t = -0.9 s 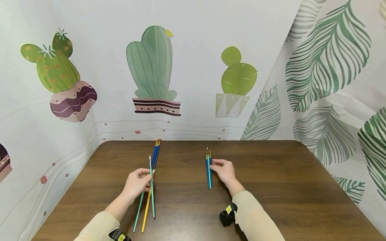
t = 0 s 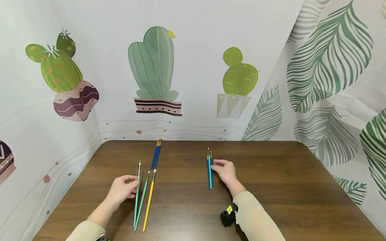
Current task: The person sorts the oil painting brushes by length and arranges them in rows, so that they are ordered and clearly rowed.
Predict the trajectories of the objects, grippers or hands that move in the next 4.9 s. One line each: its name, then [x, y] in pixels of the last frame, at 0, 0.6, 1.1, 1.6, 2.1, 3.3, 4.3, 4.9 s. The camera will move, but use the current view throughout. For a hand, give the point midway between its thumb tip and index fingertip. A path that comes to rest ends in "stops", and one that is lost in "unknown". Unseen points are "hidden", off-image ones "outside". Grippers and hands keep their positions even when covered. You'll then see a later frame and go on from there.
long green paintbrush: [137, 194] [139, 199] [140, 202] [142, 201] [141, 201] hidden [141, 194] [141, 194]
left hand: [138, 182] [142, 188] [144, 190] [146, 189] [145, 186] [169, 167] [190, 162] [202, 162]

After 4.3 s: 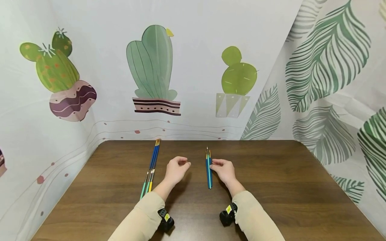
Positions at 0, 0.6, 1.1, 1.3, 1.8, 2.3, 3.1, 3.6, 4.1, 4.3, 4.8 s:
short blue paintbrush: [210, 169] [209, 168] [210, 168] [210, 168] [210, 168] [208, 168] [201, 168] [194, 165] [184, 162] [179, 159] [169, 155]
left hand: [189, 162] [201, 162] [207, 163] [207, 163] [209, 164] [210, 167] [203, 164] [196, 161] [187, 158] [181, 156] [170, 153]

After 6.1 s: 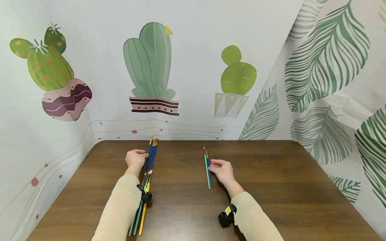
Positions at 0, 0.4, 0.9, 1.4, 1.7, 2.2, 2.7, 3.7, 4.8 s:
left hand: [146, 154] [147, 154] [147, 154] [148, 153] [148, 152] [159, 151] [172, 154] [191, 162] [207, 169]

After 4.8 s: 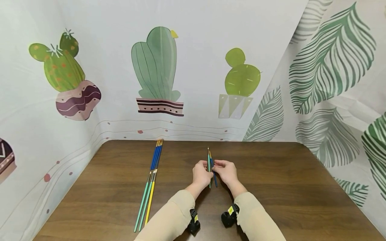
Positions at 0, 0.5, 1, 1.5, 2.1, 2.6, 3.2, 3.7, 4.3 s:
long green paintbrush: [209, 168] [207, 167] [205, 165] [204, 163] [203, 163] [199, 164] [194, 165] [184, 170] [166, 174]
left hand: [211, 169] [207, 165] [206, 164] [204, 162] [203, 161] [199, 160] [196, 159] [187, 164] [169, 167]

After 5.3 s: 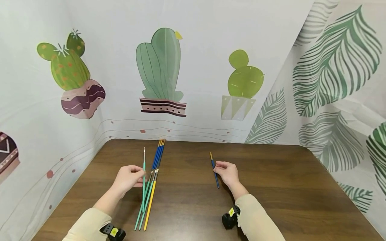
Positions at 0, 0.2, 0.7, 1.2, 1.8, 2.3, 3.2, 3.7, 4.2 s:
long green paintbrush: [144, 180] [140, 184] [138, 194] [139, 201] stops
short blue paintbrush: [215, 169] [215, 170] [215, 170] [215, 170] [215, 170] [214, 168] [202, 164] [186, 161] [170, 157]
left hand: [145, 173] [141, 176] [141, 186] [144, 193] stops
right hand: [216, 167] [216, 167] [216, 167] [216, 166] [214, 167] [215, 166] [203, 161] [187, 155] [172, 151]

